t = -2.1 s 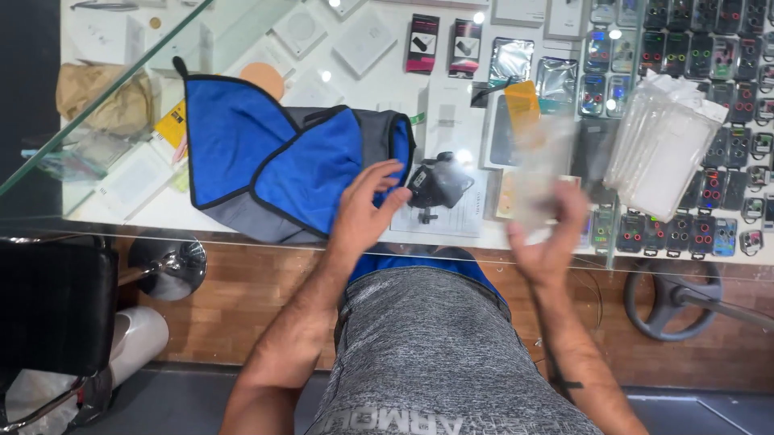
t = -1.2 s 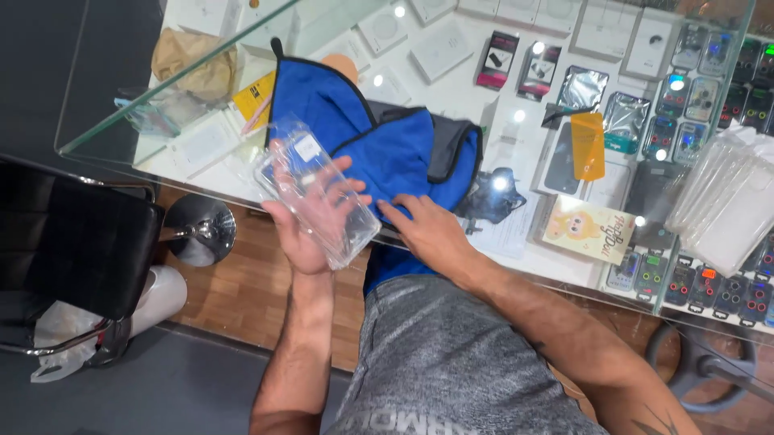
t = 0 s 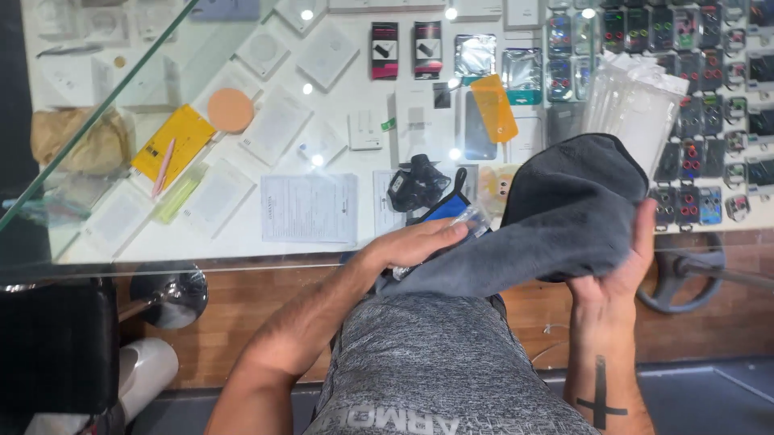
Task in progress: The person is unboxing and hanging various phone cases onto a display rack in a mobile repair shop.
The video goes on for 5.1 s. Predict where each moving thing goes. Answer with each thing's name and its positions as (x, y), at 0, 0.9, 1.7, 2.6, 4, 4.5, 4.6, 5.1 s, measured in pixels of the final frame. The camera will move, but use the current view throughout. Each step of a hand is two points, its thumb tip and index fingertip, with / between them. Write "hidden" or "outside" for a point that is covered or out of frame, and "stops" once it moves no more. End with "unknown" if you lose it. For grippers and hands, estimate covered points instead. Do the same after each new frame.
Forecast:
blue and grey microfiber cloth: (544, 224) (470, 237) (467, 239) (471, 228) (467, 239) (470, 240) (470, 240) (463, 239)
clear phone case in plastic sleeve: (447, 236) (407, 152) (409, 198) (417, 167) (306, 148) (304, 142) (301, 139) (300, 146)
left hand: (466, 222)/(471, 221) (369, 148)/(401, 123) (395, 187)/(412, 153) (406, 174)/(404, 148) (342, 154)/(295, 116) (328, 160)/(302, 136) (329, 158)/(301, 135) (352, 174)/(318, 147)
right hand: (646, 208)/(606, 182) (406, 256)/(391, 242) (446, 175)/(443, 141) (416, 242)/(409, 229) (416, 233)/(408, 227) (417, 228)/(410, 223) (416, 232)/(410, 218) (599, 162)/(665, 138)

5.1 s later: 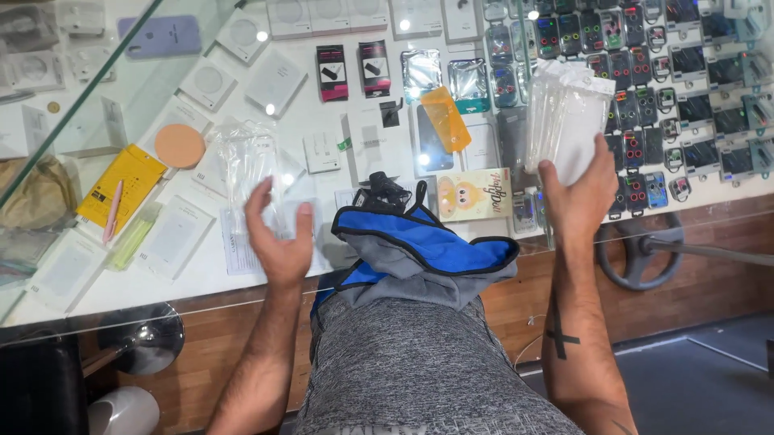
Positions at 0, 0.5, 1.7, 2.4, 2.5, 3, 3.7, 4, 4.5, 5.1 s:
blue and grey microfiber cloth: (423, 254) (423, 254) (418, 244) (400, 240) (405, 244) (404, 250) (394, 250) (403, 247) (418, 258) (417, 261)
frosted white phone case in plastic sleeve: (578, 130) (589, 121) (361, 214) (353, 237) (353, 235) (358, 172) (328, 180) (344, 222) (244, 177) (249, 164)
left hand: (304, 202)/(264, 180) (334, 208)/(324, 186) (321, 195)/(370, 173) (326, 212)/(383, 191) (332, 214)/(376, 192) (362, 245)/(343, 201) (296, 213)/(363, 180) (319, 199)/(360, 179) (266, 159)/(209, 143) (281, 167)/(221, 134)
right hand: (544, 163)/(599, 135) (541, 175)/(597, 145) (388, 217)/(385, 188) (357, 221)/(346, 174) (369, 212)/(359, 166) (361, 255)/(350, 208) (336, 273)/(312, 235) (361, 205)/(350, 167) (368, 239)/(355, 223) (396, 216)/(393, 198)

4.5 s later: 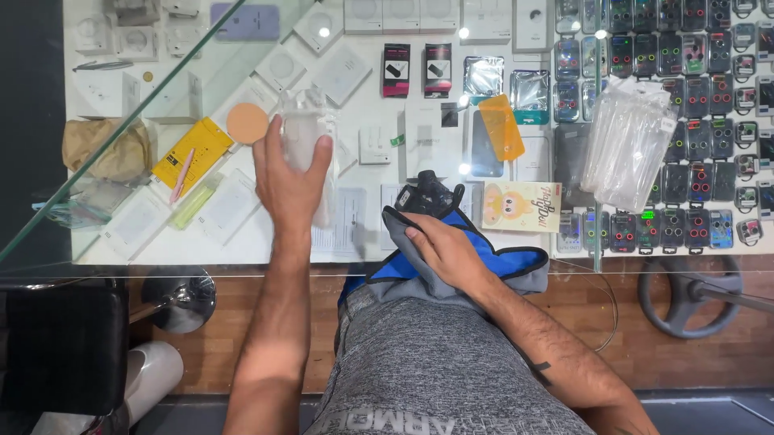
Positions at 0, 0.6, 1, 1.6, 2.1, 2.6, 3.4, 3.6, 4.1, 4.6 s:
blue and grey microfiber cloth: (457, 256) (458, 257) (461, 259) (461, 259) (440, 255) (457, 228) (453, 220) (447, 236) (462, 248) (453, 234)
clear phone case in plastic sleeve: (635, 147) (635, 147) (635, 142) (429, 194) (330, 202) (395, 200) (394, 172) (376, 161) (407, 174) (411, 165)
left hand: (330, 140)/(281, 120) (339, 151)/(290, 114) (354, 170)/(325, 141) (394, 205)/(380, 131) (268, 188)/(306, 143) (355, 168)/(390, 142) (370, 198)/(416, 174) (345, 175)/(365, 140) (397, 183)/(379, 143) (401, 204)/(444, 189)
right hand: (411, 230)/(400, 213) (444, 211)/(443, 194) (606, 173)/(660, 153) (435, 244)/(458, 196) (405, 221)/(416, 200) (406, 244)/(397, 209) (399, 225)/(396, 178) (378, 270)/(367, 231) (428, 251)/(417, 219) (425, 204)/(422, 166)

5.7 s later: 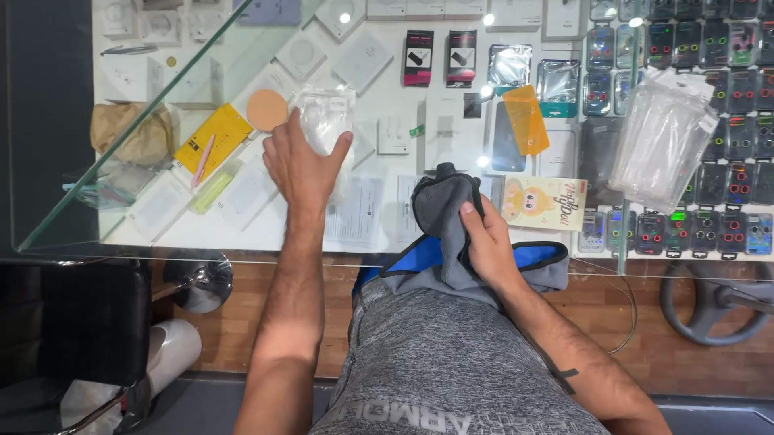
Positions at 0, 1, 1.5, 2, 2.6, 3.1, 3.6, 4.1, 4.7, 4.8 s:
blue and grey microfiber cloth: (460, 242) (474, 247) (474, 247) (472, 242) (486, 232) (498, 230) (483, 232) (479, 246) (499, 245) (496, 243)
clear phone case in plastic sleeve: (324, 135) (320, 140) (318, 151) stops
clear phone case in plastic sleeve: (668, 143) (678, 134) (681, 131) (395, 190) (400, 216) (452, 199) (457, 181) (441, 165) (464, 194) (459, 191)
left hand: (348, 139)/(296, 113) (344, 140)/(298, 113) (391, 181)/(389, 159) (342, 180)/(344, 131) (351, 193)/(370, 145) (423, 182)/(452, 148) (421, 180)/(455, 147) (379, 175)/(416, 123) (439, 183)/(418, 141) (447, 189)/(422, 146)
right hand: (472, 203)/(453, 201) (626, 157)/(675, 140) (612, 178)/(689, 152) (445, 217)/(469, 169) (525, 168)/(515, 155) (452, 235)/(446, 212) (433, 267)/(423, 208) (415, 287)/(413, 229) (517, 208)/(514, 161) (504, 216)/(500, 173)

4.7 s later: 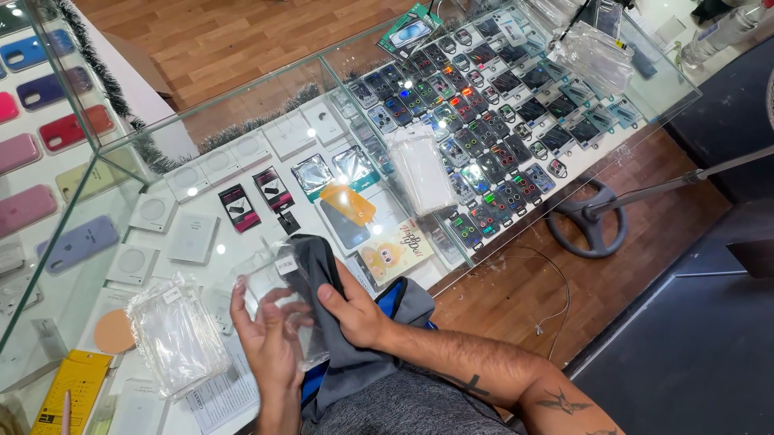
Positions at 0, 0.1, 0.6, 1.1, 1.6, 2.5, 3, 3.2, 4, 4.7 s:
blue and grey microfiber cloth: (345, 317) (342, 316) (338, 305) (329, 309) (325, 322) (334, 322) (340, 317) (334, 321) (326, 301) (326, 301)
clear phone case in plastic sleeve: (284, 302) (280, 302) (274, 315) (268, 330) (231, 303) (151, 324) (160, 331) (166, 327) (166, 335) (166, 335)
frosted white phone case in plastic sleeve: (422, 172) (422, 172) (422, 172) (422, 172) (422, 172) (422, 172) (422, 172) (422, 172) (417, 164) (250, 307)
left hand: (268, 303)/(242, 280) (281, 302)/(248, 281) (262, 320)/(290, 279) (248, 326)/(266, 282) (208, 322)/(220, 280) (174, 357)/(132, 342) (197, 343)/(128, 353) (197, 339)/(130, 347) (255, 317)/(220, 305) (223, 335)/(257, 280)
right hand: (324, 288)/(313, 253) (321, 299)/(308, 267) (298, 323)/(277, 294) (290, 315)/(266, 295) (293, 344)/(268, 325) (326, 272)/(330, 261) (344, 260)/(339, 261) (341, 262)/(335, 260) (417, 195)/(432, 163) (292, 354)/(281, 305)

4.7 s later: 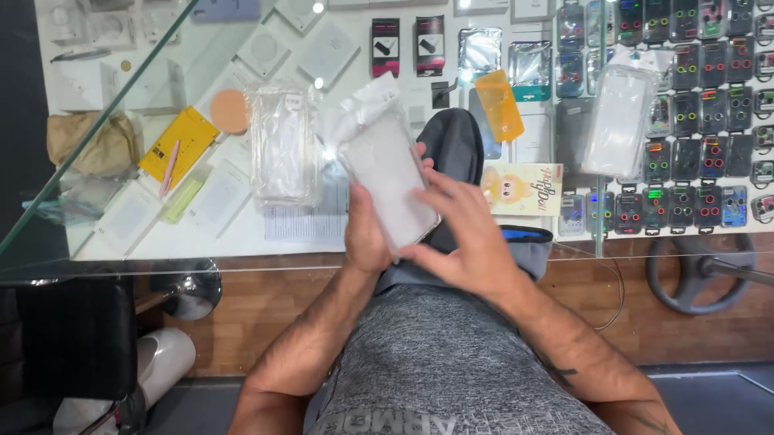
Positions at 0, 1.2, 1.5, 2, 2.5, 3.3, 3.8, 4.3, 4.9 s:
blue and grey microfiber cloth: (460, 205) (433, 245) (427, 212) (424, 225) (463, 219) (443, 230) (429, 205) (436, 239) (438, 235)
frosted white phone case in plastic sleeve: (387, 169) (383, 166) (396, 221) (397, 193) (404, 191) (406, 172) (394, 252) (308, 170) (295, 136)
left hand: (353, 183)/(401, 144) (341, 171)/(410, 161) (355, 201)/(421, 182) (324, 215)/(397, 187) (378, 201)/(373, 160) (365, 185)/(427, 175) (362, 197)/(408, 171) (331, 162)/(282, 120) (312, 125)/(266, 94)
right hand: (405, 241)/(422, 187) (386, 275)/(367, 259) (396, 222)/(375, 177) (380, 243)/(356, 203) (480, 185)/(467, 155) (387, 240)/(364, 206) (379, 232)/(366, 189) (450, 195)/(447, 179) (447, 192)/(445, 184)

